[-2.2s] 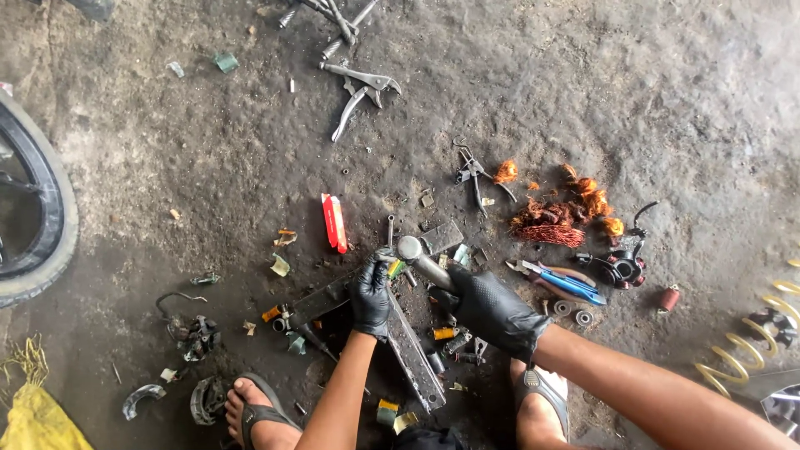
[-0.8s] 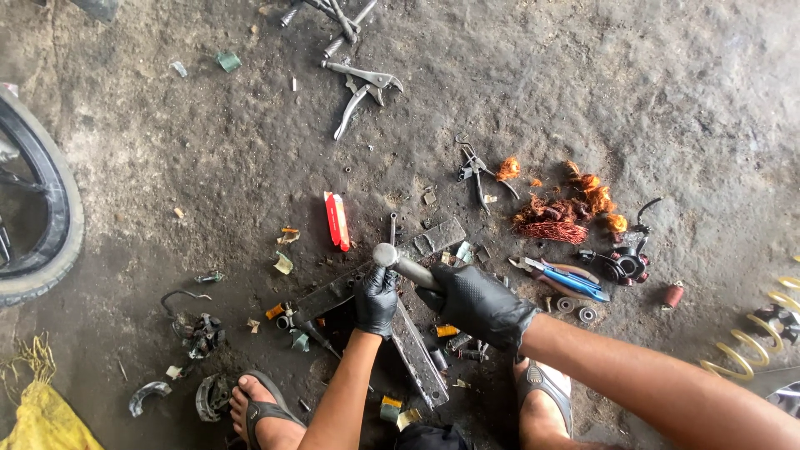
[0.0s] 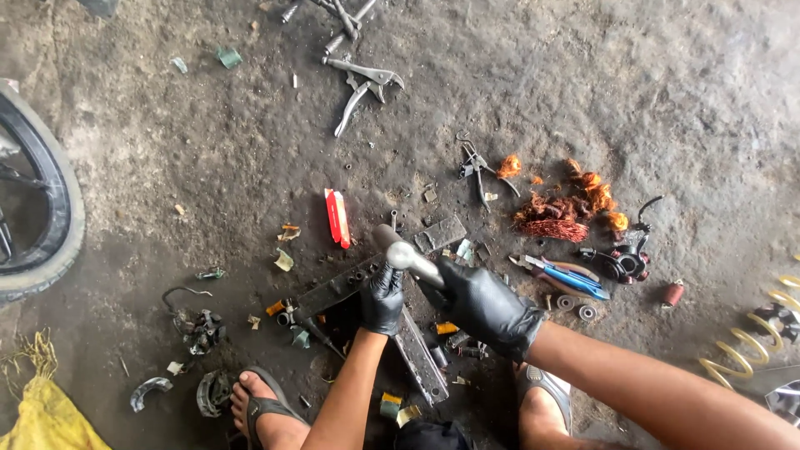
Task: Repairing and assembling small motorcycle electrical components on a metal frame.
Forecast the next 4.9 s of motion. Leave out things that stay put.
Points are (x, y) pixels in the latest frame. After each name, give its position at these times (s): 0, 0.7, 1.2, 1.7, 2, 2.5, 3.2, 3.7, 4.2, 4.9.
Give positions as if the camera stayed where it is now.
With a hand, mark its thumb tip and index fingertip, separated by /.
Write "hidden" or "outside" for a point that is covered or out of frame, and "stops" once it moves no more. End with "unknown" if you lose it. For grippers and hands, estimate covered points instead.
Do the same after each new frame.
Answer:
steel hammer: (434, 278) (450, 282) (433, 283) (453, 276) (446, 258) (421, 256) (421, 253) (425, 254) (429, 273) (419, 282)
small green and yellow coil component: hidden (414, 266) (416, 265) (417, 264) (418, 264) (401, 270) (397, 271) (398, 270) (397, 270) hidden
thin metal punch pin: hidden hidden hidden (403, 250) (403, 257) (387, 259) (382, 266) (385, 266) hidden hidden
left hand: (399, 269)/(399, 258) (402, 262)/(398, 252) (403, 257)/(405, 247) (407, 254)/(408, 248) (417, 279)/(420, 262) (381, 259)/(386, 249) (381, 273)/(385, 265) (386, 267)/(389, 257) (386, 269)/(389, 259) (388, 276)/(391, 268)
right hand: (430, 293)/(436, 279) (432, 284)/(427, 279) (413, 270)/(414, 271) (435, 275)/(433, 262) (426, 266)/(424, 250) (408, 264)/(408, 250) (402, 260)/(408, 249) (405, 260)/(411, 253) (422, 289)/(422, 281) (415, 299)/(422, 288)

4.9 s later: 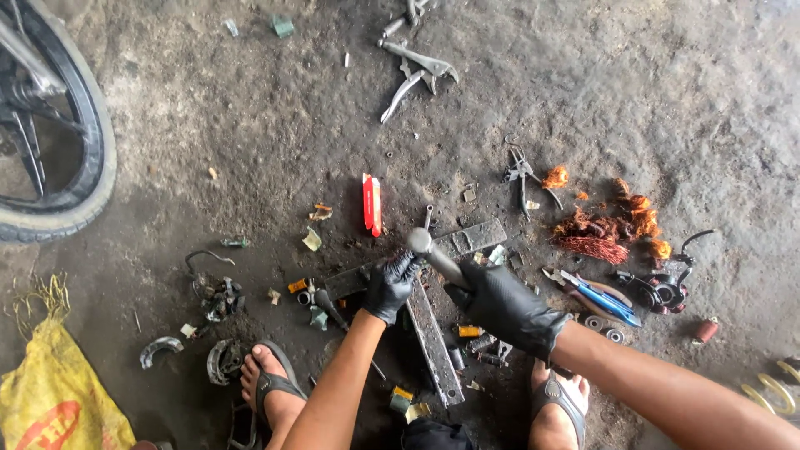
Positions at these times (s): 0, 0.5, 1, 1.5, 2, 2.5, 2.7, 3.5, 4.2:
steel hammer: (455, 274) (452, 282) (452, 279) (456, 287) (499, 292) (504, 279) (509, 286) hidden hidden
small green and yellow coil component: hidden hidden hidden hidden hidden hidden hidden (453, 287) (438, 257)
thin metal punch pin: hidden hidden hidden hidden (388, 252) hidden hidden hidden (418, 262)
left hand: (416, 263)/(421, 255) (407, 263)/(413, 259) (415, 262)/(413, 259) (415, 261)/(417, 253) (381, 254)/(390, 245) (431, 292)/(445, 291) (292, 346)/(296, 343) (458, 295)/(453, 287) (430, 272)/(428, 250)
right hand: (449, 291)/(456, 281) (448, 300)/(452, 281) (449, 298)/(457, 286) (456, 304)/(452, 280) (489, 304)/(496, 298) (504, 291)/(513, 284) (503, 293)/(516, 286) (479, 299)/(460, 278) (448, 264)/(439, 239)

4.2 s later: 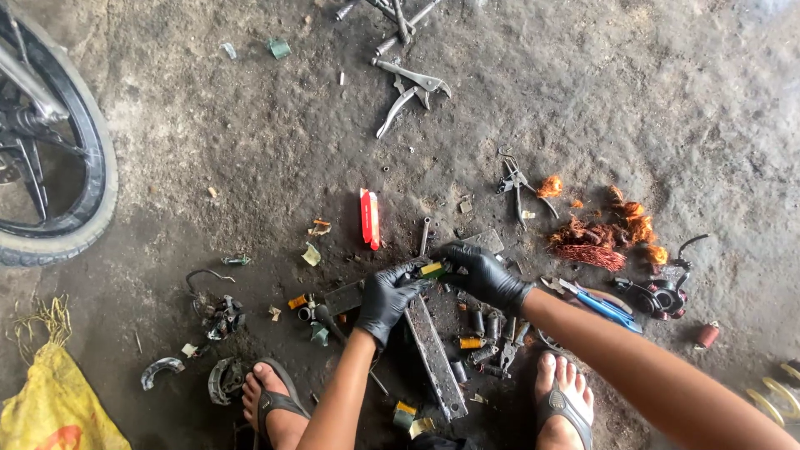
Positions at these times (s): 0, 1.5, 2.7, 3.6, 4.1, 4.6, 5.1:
steel hammer: hidden hidden (514, 304) (459, 301) stops
left hand: (426, 285)/(423, 264) (404, 266)/(404, 254) (415, 275)/(419, 262) stops
right hand: (442, 276)/(433, 252) (427, 281)/(420, 263) (521, 324)/(526, 298) (475, 334)/(479, 323) (467, 334)/(466, 336) (459, 331)/(462, 323) (460, 332)/(465, 339)

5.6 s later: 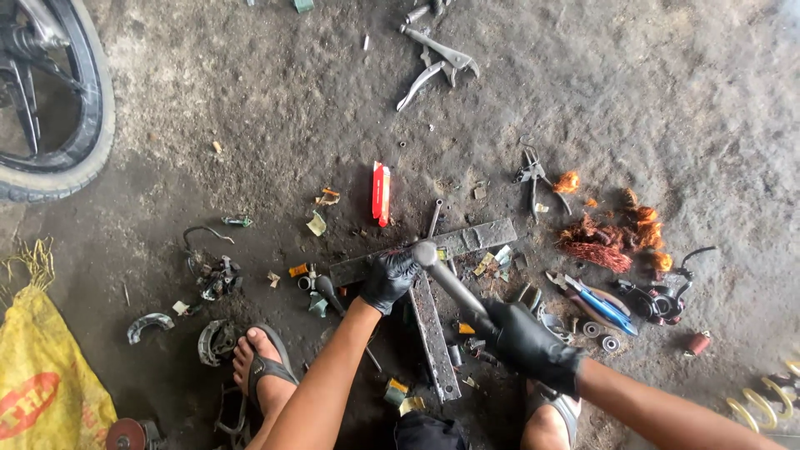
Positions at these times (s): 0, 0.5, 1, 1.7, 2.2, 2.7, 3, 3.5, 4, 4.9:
steel hammer: (464, 296) (459, 293) (460, 292) (482, 307) (478, 304) (482, 303) (472, 291) (472, 291) (461, 297) (486, 295)
right hand: (477, 325)/(476, 330) (471, 320)/(469, 324) (470, 319)/(468, 321) (490, 328)/(487, 340) (480, 321)/(486, 345) (485, 319)/(483, 335) (480, 317)/(480, 319) (479, 318)/(474, 322) (475, 337)/(472, 320) (492, 319)/(490, 328)

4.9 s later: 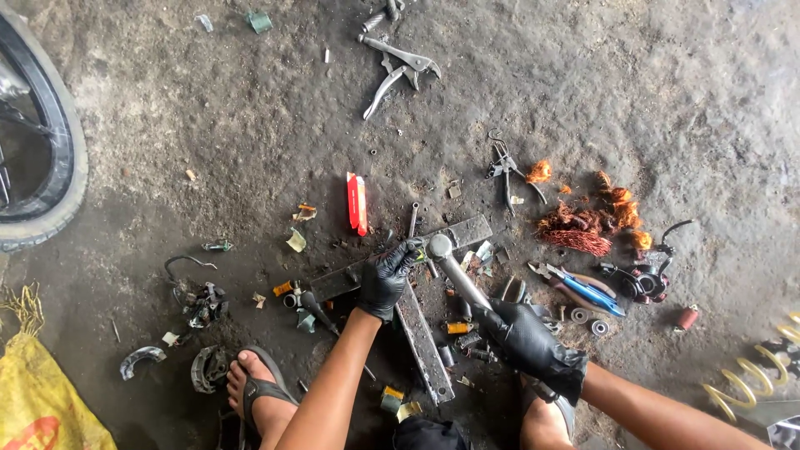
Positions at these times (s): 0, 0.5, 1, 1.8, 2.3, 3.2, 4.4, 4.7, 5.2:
steel hammer: (471, 292) (462, 286) (454, 294) (492, 294) (498, 313) outside stops
small green and yellow coil component: (419, 255) hidden hidden (414, 255) (412, 260) (370, 216) (360, 363) (365, 356) (370, 341)
left hand: (414, 252)/(416, 241) (416, 253)/(417, 242) (409, 259)/(422, 253) (401, 246)/(408, 240) (417, 274)/(407, 242) (375, 251)/(354, 207) (374, 429)/(358, 397) (371, 418)/(360, 377) (377, 412)/(375, 365)
right hand: (480, 315)/(479, 324) (469, 311)/(466, 307) (463, 317)/(460, 317) (498, 324)/(495, 299) (503, 349)/(510, 342) (384, 210)/(379, 184) (370, 355)/(362, 319) (373, 352)/(366, 319) (382, 321)/(379, 291)

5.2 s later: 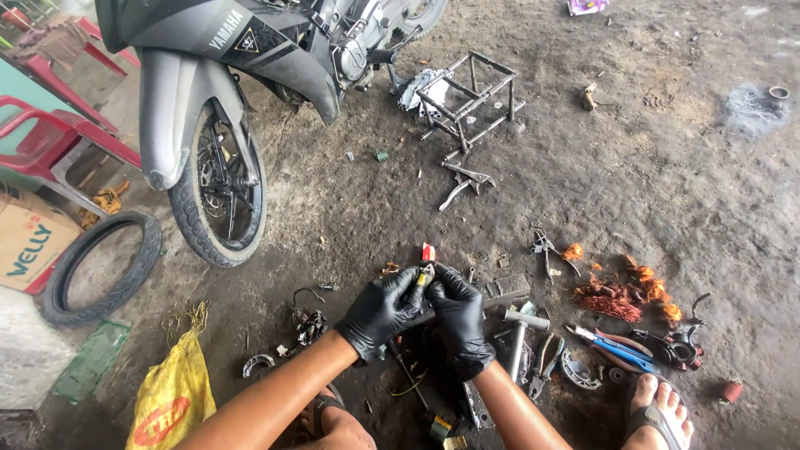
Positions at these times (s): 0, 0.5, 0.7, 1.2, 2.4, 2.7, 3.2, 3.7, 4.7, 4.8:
small green and yellow coil component: (422, 278) (413, 278) (414, 275) (416, 276) (413, 274) (410, 275) (412, 281) (408, 281) (406, 287) (406, 288)
left hand: (423, 285)/(424, 267) (415, 291)/(409, 271) (414, 292)/(411, 275) (401, 285)/(408, 273) (410, 289)/(414, 268) (407, 287)/(411, 266) (405, 290)/(409, 270) (402, 290)/(408, 274) (412, 277)/(411, 293) (411, 277)/(410, 294)
right hand: (430, 281)/(431, 264) (423, 285)/(422, 269) (423, 284)/(423, 269) (428, 281)/(425, 269) (419, 285)/(416, 272) (420, 286)/(416, 271) (417, 291)/(419, 267) (415, 296)/(422, 275) (409, 298)/(405, 284) (410, 299)/(404, 285)

